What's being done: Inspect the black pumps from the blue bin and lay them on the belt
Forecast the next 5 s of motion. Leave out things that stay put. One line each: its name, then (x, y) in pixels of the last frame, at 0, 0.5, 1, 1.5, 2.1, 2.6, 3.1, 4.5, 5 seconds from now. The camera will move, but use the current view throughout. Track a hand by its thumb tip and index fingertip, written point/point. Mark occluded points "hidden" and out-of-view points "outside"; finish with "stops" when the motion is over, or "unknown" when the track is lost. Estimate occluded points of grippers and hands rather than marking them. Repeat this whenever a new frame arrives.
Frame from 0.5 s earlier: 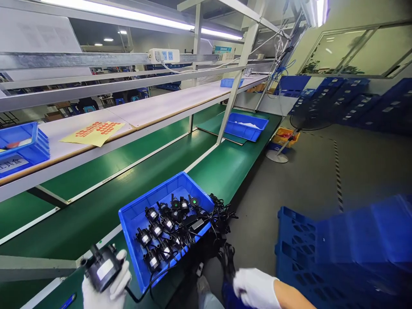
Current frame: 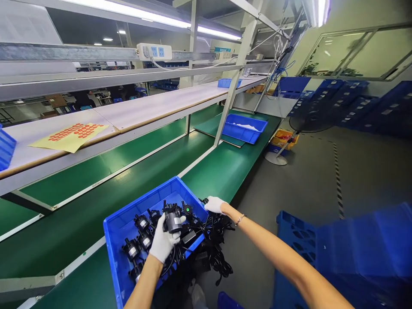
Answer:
black pump with power cord: (172, 221) (193, 208) (186, 211) (176, 221) (178, 231) (173, 228) (174, 233) hidden hidden
left hand: (166, 212)/(176, 216) (188, 202)/(195, 208) (181, 203)/(190, 209) (173, 214)/(181, 221) (175, 220)/(184, 229) (171, 219)/(178, 227) (171, 221)/(180, 231) unknown

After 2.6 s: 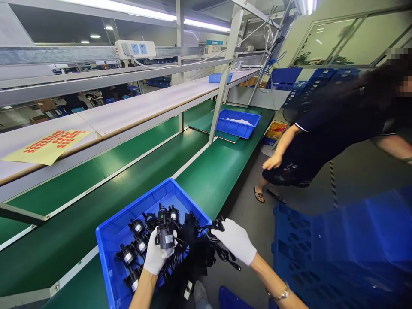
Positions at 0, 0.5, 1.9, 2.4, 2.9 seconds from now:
right hand: (214, 233)/(219, 238) (242, 263)/(238, 277) (208, 276)/(210, 276) (217, 262)/(219, 265) (222, 283)/(220, 284)

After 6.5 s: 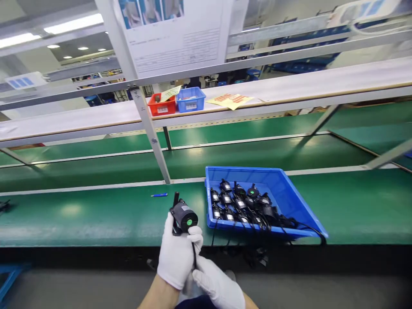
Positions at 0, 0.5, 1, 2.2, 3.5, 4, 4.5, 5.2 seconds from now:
black pump with power cord: (183, 216) (182, 219) (226, 211) (249, 200) (165, 153) (228, 144) (226, 139) (204, 141)
left hand: (173, 214)/(183, 215) (186, 216)/(199, 231) (224, 233)/(223, 216) (225, 232)/(219, 200) unknown

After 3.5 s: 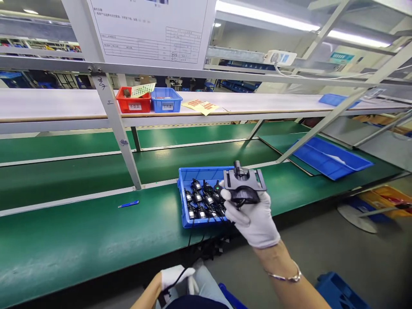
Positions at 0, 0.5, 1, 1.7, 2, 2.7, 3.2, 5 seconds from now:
black pump with power cord: hidden (216, 149) (205, 143) (178, 144) (177, 146) (172, 154) stops
black pump with power cord: (196, 185) (196, 185) (196, 185) (196, 185) (196, 185) (200, 173) (215, 186) (195, 261)
right hand: (252, 183)/(224, 185) (220, 173)/(213, 160) (205, 162)/(198, 154) (177, 154)/(179, 153) unknown

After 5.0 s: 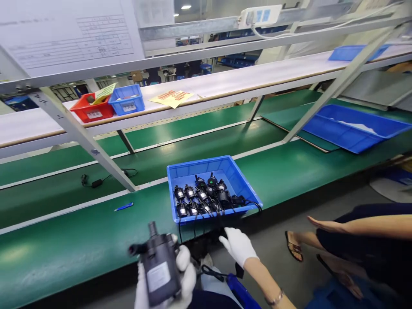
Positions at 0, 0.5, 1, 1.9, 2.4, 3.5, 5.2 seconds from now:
black pump with power cord: (160, 268) (159, 224) (160, 252) (176, 253) (173, 251) (167, 251) (221, 139)
left hand: (156, 248)/(173, 245) (148, 218)/(158, 223) (141, 241)/(159, 231) (175, 297)/(151, 223) (173, 294)/(153, 221) (173, 304)/(146, 226) (151, 247)/(162, 277)

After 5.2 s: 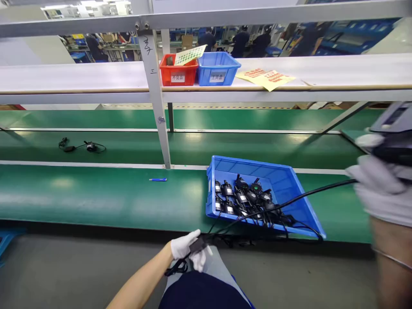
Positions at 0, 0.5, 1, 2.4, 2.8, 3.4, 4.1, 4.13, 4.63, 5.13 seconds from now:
black pump with power cord: (394, 142) (250, 123) (216, 137) (235, 141) stops
black pump with power cord: (218, 187) (218, 187) (218, 187) (236, 204) (238, 236) (258, 257) (270, 256) (269, 256) (270, 251) (257, 244)
left hand: (202, 228)/(208, 259) (198, 138)/(200, 133) (188, 154)/(188, 150) (250, 192)/(262, 198) (252, 216)/(279, 245) (313, 292)/(266, 226) (321, 308)/(272, 220) (316, 306)/(270, 219) (234, 225)/(227, 206) (273, 226)/(281, 233)

